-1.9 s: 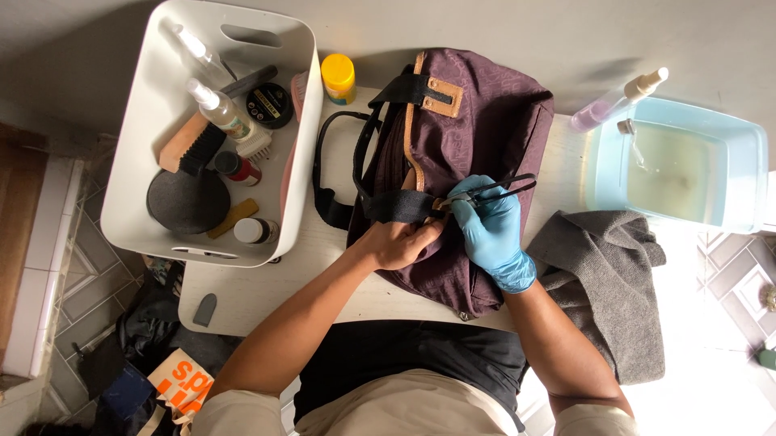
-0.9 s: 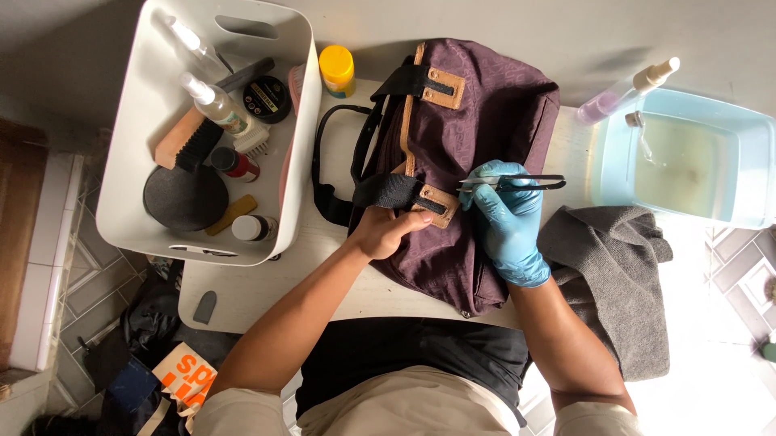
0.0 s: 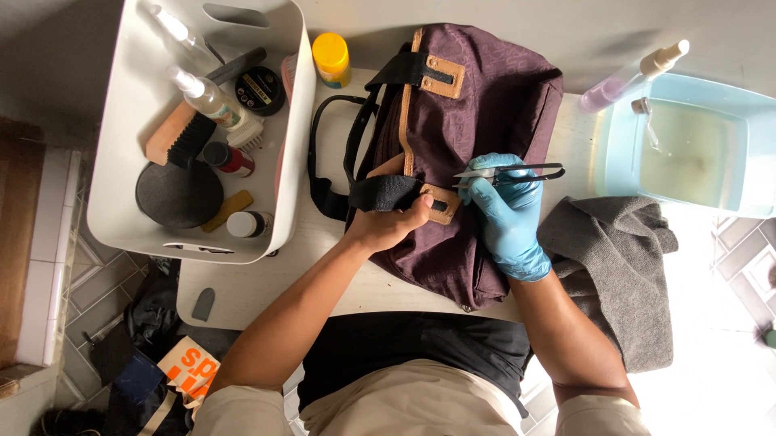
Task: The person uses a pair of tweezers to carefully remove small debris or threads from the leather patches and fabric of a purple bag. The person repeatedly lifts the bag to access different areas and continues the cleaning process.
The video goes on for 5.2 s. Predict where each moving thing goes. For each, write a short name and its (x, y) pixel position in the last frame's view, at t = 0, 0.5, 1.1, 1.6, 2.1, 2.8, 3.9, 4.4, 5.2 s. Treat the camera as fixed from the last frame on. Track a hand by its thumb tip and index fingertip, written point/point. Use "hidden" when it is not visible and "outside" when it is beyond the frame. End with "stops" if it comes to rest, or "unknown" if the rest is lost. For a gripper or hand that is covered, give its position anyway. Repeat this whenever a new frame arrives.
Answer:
black-handled tweezer-style snips: (507, 174) (504, 178) (505, 188) (498, 187) (490, 192) (488, 194) (488, 193) (486, 190) (484, 187)
left hand: (436, 195)/(430, 189) (430, 200)/(431, 182) (445, 190)/(439, 170) (431, 192)/(432, 169) (436, 196)/(438, 176) (438, 196)/(439, 178) (437, 195)/(438, 179) (436, 196)/(437, 180) (438, 197)/(434, 184)
right hand: (468, 180)/(477, 165) (461, 183)/(475, 169) (465, 187)/(475, 176) (461, 186)/(471, 174) (442, 193)/(453, 183) (442, 195)/(453, 186) (444, 194)/(453, 187) (442, 193)/(452, 186) (442, 189)/(453, 179)

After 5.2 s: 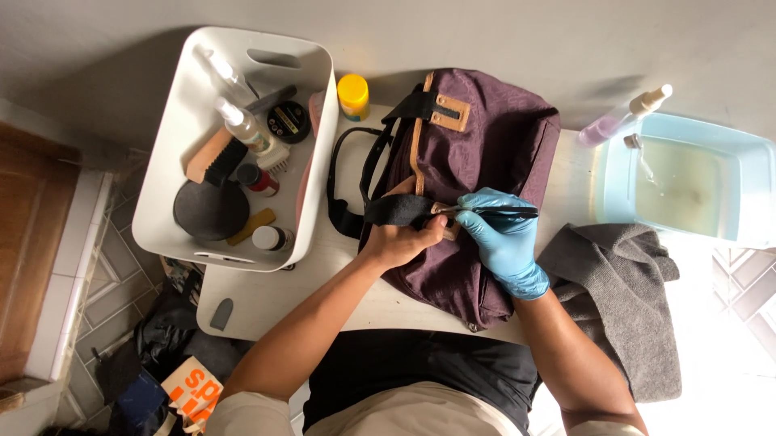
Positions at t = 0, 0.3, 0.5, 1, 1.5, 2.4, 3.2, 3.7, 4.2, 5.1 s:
left hand: (446, 218)/(442, 206) (447, 216)/(444, 204) (452, 218)/(447, 206) (452, 218)/(446, 205) (454, 214)/(446, 205) (433, 218)/(438, 207) (433, 204)/(427, 226) (446, 206)/(438, 222) (452, 216)/(441, 221) (442, 213)/(434, 223)
right hand: (450, 212)/(460, 203) (451, 214)/(461, 205) (451, 214)/(461, 206) (450, 215)/(461, 207) (452, 214)/(461, 205) (456, 213)/(467, 201) (469, 206)/(482, 191) (472, 204)/(487, 188) (458, 206)/(472, 196) (453, 210)/(464, 201)

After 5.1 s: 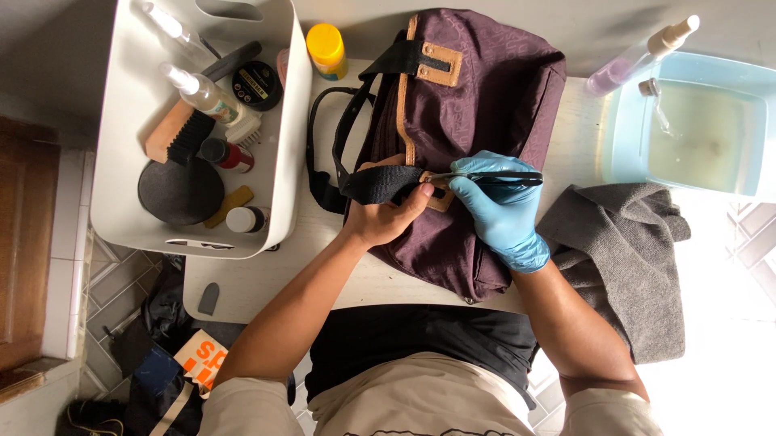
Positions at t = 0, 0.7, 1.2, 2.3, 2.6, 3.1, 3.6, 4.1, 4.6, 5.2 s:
black-handled tweezer-style snips: (487, 177) (491, 172) (488, 175) (489, 172) (520, 143) (523, 136) (523, 137) (536, 119) (499, 178) (466, 214)
left hand: (429, 183)/(421, 195) (431, 189)/(429, 195) (433, 190)/(430, 195) (433, 189)/(430, 198) (427, 181)/(423, 198) (423, 204)/(425, 213) (425, 210)/(426, 217) (438, 190)/(432, 179) (436, 187)/(430, 172) (410, 178)/(423, 160)
right hand: (443, 179)/(454, 168) (453, 174)/(463, 164) (448, 174)/(459, 161) (449, 175)/(462, 162) (505, 137)/(501, 131) (514, 129)/(514, 126) (512, 131)/(512, 125) (529, 176)/(541, 95) (492, 192)/(517, 152) (464, 221)/(463, 189)

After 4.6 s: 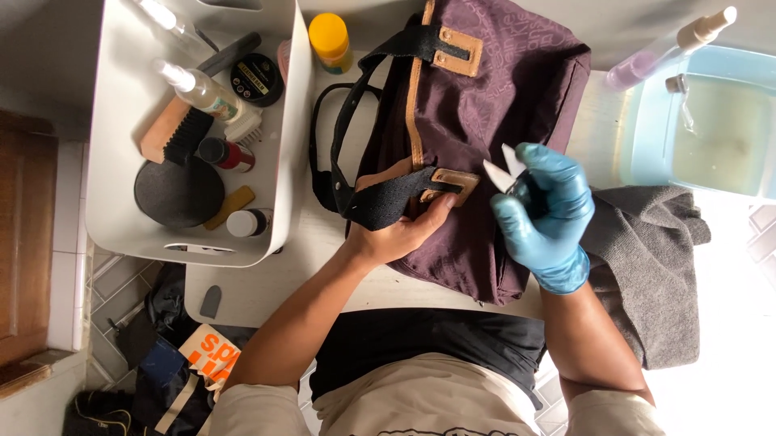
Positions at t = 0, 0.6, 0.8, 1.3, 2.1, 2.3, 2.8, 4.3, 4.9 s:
purple bag with black straps: (470, 143) (476, 142) (475, 146) (472, 143) (476, 156) (474, 164) (478, 227) (507, 130) (493, 138)
black-handled tweezer-style snips: (515, 182) (482, 223) (460, 208) (469, 198) (490, 170) (487, 171) (514, 139) (544, 225) (530, 213)
left hand: (450, 193)/(444, 177) (422, 183)/(435, 162) (419, 183)/(432, 166) (422, 182)/(423, 168) (434, 216)/(429, 194) (424, 238)/(350, 206) (422, 137)/(510, 71) (489, 187)/(523, 53) (488, 206)/(527, 130)
right hand: (507, 196)/(536, 155) (480, 230)/(479, 196) (448, 217)/(459, 185) (459, 207)/(473, 176) (461, 168)/(468, 168) (462, 167)/(463, 171) (513, 149)/(502, 135) (526, 213)/(545, 194) (517, 205)/(532, 189)

